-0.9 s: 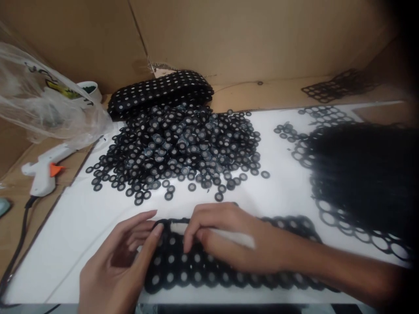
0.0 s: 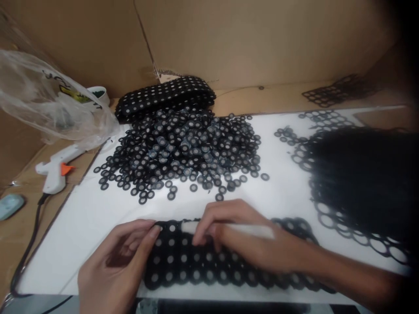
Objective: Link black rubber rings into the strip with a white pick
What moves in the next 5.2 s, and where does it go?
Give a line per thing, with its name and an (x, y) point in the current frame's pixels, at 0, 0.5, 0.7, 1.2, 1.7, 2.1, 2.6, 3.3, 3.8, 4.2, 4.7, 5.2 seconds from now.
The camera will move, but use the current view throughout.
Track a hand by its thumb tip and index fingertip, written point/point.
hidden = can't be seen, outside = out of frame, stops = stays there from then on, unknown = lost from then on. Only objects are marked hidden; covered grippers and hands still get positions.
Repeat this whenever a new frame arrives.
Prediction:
white pick tool: (227, 229) (228, 243) (253, 235) (255, 233) (245, 251) (262, 238) (258, 248) (298, 245) (309, 245) (318, 247) (290, 254) (314, 264)
left hand: (155, 230)/(144, 224) (150, 237)/(140, 238) (148, 234)/(137, 233) (144, 238)/(133, 239) (182, 240)/(178, 217) (197, 234)/(193, 223) (200, 228)/(198, 228) (196, 230)/(194, 232) (191, 235)/(191, 237) (193, 234)/(193, 237) (189, 238)/(192, 240) (229, 238)/(236, 225)
right hand: (213, 229)/(197, 248) (217, 242)/(196, 251) (231, 230)/(224, 257) (235, 229)/(237, 256) (229, 252)/(208, 259) (244, 235)/(233, 254) (243, 248)/(228, 261) (269, 237)/(264, 258) (276, 239)/(276, 260) (283, 240)/(290, 263) (270, 244)/(250, 253) (287, 251)/(271, 261)

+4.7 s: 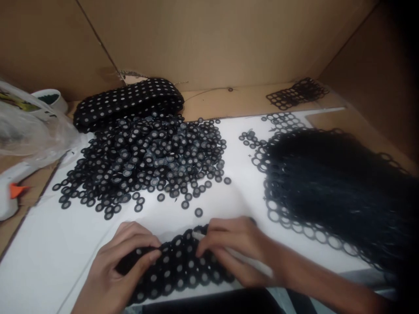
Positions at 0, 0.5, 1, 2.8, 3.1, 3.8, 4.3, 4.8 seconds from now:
white pick tool: (232, 253) (247, 259) (242, 255) (261, 263) (262, 265) (262, 269) (295, 256) (280, 265)
black rubber ring strip: (191, 261) (191, 260) (192, 253) (194, 254) (187, 254) (185, 249) (187, 250) (189, 248)
left hand: (153, 248)/(155, 250) (193, 242)/(198, 229) (189, 243)/(196, 239) (202, 246)/(212, 223) (206, 242)/(212, 231) (203, 239)/(212, 234) (217, 235)/(219, 228) (215, 235)/(223, 235)
right hand: (219, 246)/(200, 257) (230, 251)/(215, 262) (231, 252)/(216, 252) (237, 253)/(220, 253) unknown

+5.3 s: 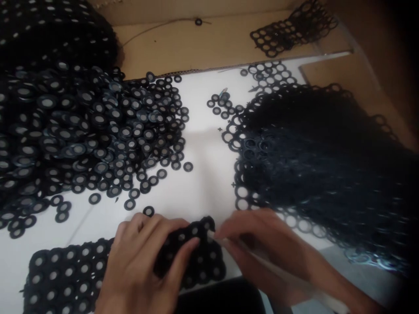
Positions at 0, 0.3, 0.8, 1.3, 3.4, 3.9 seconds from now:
white pick tool: (258, 267) (271, 268) (275, 283) (292, 268) hidden (110, 309)
black rubber ring strip: (128, 267) (130, 266) (131, 268) (128, 270) (147, 269) (130, 275)
left hand: (184, 238)/(186, 228) (182, 233)/(186, 227) (182, 231)/(191, 226) (199, 229)/(204, 220) (40, 313)/(47, 265) (65, 286)/(75, 269)

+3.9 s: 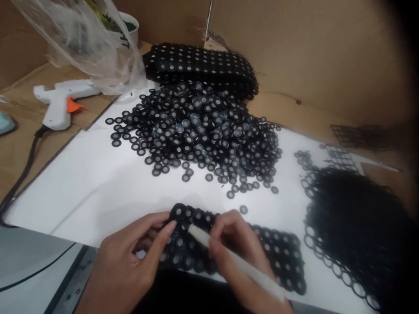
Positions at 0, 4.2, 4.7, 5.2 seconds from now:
white pick tool: (238, 263) (309, 287) (279, 283) (281, 287)
right hand: (213, 240)/(214, 241) (270, 256)/(266, 262) (248, 261)/(240, 261) (248, 264)/(243, 260)

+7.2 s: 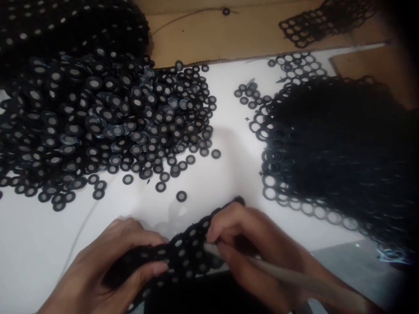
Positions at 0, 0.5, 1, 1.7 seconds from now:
white pick tool: (275, 272) (269, 269) (247, 276) (280, 268)
right hand: (226, 247)/(213, 240) (223, 239)/(214, 238) (210, 248)/(202, 248) (237, 242)/(227, 244)

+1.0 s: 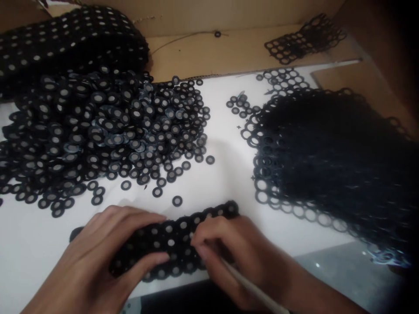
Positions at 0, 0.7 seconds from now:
white pick tool: (238, 277) (270, 269)
left hand: (162, 249)/(164, 222) (190, 236)/(191, 228)
right hand: (204, 250)/(196, 250) (230, 245)/(220, 246)

